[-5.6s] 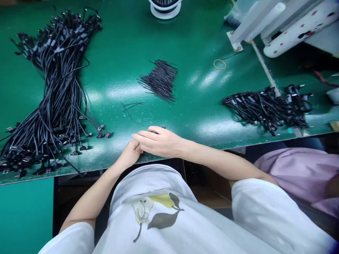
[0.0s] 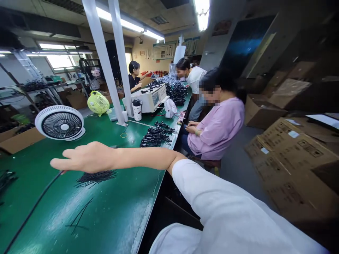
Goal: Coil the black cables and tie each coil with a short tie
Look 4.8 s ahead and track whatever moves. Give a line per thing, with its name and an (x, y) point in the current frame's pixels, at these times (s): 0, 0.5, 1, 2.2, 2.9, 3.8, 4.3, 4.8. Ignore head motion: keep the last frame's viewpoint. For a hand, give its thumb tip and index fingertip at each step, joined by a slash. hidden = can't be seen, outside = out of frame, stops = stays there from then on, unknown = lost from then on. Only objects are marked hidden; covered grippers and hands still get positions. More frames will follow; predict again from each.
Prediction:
black cable: (34, 206) (52, 227) (68, 245) outside outside outside (112, 247) outside
right hand: (71, 160)/(59, 163) outside (118, 185)/(113, 187) outside (82, 235)/(79, 249) (86, 213)/(89, 248) (90, 211)/(87, 245) outside

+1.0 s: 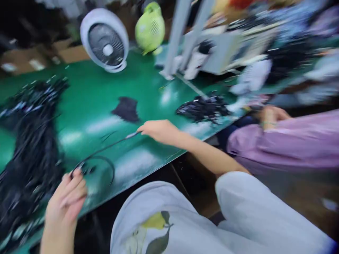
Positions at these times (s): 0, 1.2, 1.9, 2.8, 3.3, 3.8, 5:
black cable: (98, 152) (102, 165) (113, 170) (124, 175) (126, 171) (105, 162) (127, 172)
left hand: (76, 172)/(77, 172) (101, 171)/(109, 169) (111, 174)/(115, 187) (125, 175)/(131, 183) (131, 172)/(132, 177) (108, 160)/(111, 162) (126, 171)/(127, 180)
right hand: (144, 133)/(138, 133) (120, 180)/(125, 180) (108, 152)/(104, 158) (113, 139)/(111, 161) (116, 140)/(110, 159) (115, 174)/(112, 169) (125, 173)/(127, 169)

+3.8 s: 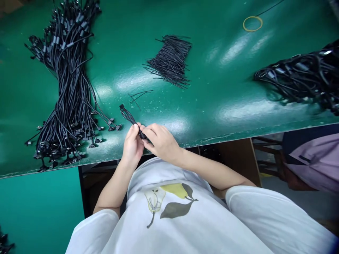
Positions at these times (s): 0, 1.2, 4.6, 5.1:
black cable: (134, 124) (155, 140) hidden hidden
left hand: (137, 123)/(140, 126) (154, 140)/(153, 148) unknown
right hand: (143, 139)/(140, 133) (153, 142)/(155, 137) unknown

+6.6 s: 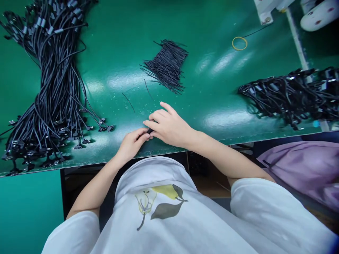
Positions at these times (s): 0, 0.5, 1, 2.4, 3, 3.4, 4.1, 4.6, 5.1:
black cable: (149, 131) (146, 124) (144, 126) (242, 85) hidden hidden hidden hidden hidden
black cable: hidden hidden hidden hidden hidden hidden (48, 121) outside (200, 116)
left hand: (150, 133)/(152, 132) (137, 127)/(133, 113) (140, 127)/(134, 135) (108, 128)/(100, 111) (110, 117)/(105, 115) (60, 116)/(53, 108) (57, 159)/(65, 131) unknown
right hand: (149, 133)/(147, 126) (156, 128)/(159, 126) (156, 130)/(153, 123) (247, 95)/(250, 86) (170, 106)/(166, 103) (110, 119)/(108, 120) (83, 123)/(69, 109) outside (145, 123)/(144, 123)

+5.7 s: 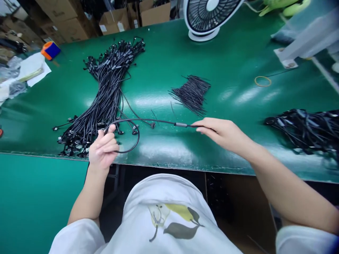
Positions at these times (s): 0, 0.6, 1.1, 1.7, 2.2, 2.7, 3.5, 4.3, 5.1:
black cable: (146, 121) (158, 137) (153, 137) (162, 151) (167, 156) (151, 133) (152, 133) (167, 156) (169, 155)
left hand: (103, 126)/(111, 128) (154, 143)/(159, 144) (150, 135)/(154, 147) (166, 160)/(166, 157) (169, 154)/(174, 162) (150, 133)/(156, 134) (153, 133)/(159, 135) (169, 155)/(168, 163) (168, 156)/(164, 162)
right hand: (198, 129)/(190, 127) (163, 138)/(161, 132) (168, 129)/(162, 130) (165, 136)/(163, 137) (168, 129)/(164, 136) (157, 154)/(154, 142) (155, 149)/(153, 147) (168, 157)/(175, 158) (170, 158)/(172, 156)

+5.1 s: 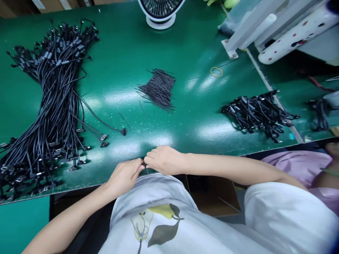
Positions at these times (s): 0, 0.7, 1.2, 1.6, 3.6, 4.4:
black cable: (144, 164) (132, 144) (134, 143) (136, 142) (140, 138) (175, 118)
short black tie: hidden (161, 97) (136, 146) hidden hidden hidden
left hand: (143, 165)/(141, 172) (131, 149)/(134, 154) (133, 147)/(137, 140) (130, 152)/(136, 151) (146, 161)/(146, 156) (117, 141)/(121, 131)
right hand: (146, 167)/(148, 163) (163, 97)/(163, 98) (136, 148)/(136, 145) (133, 158)/(134, 157) (143, 142)/(144, 146) (183, 126)/(181, 124)

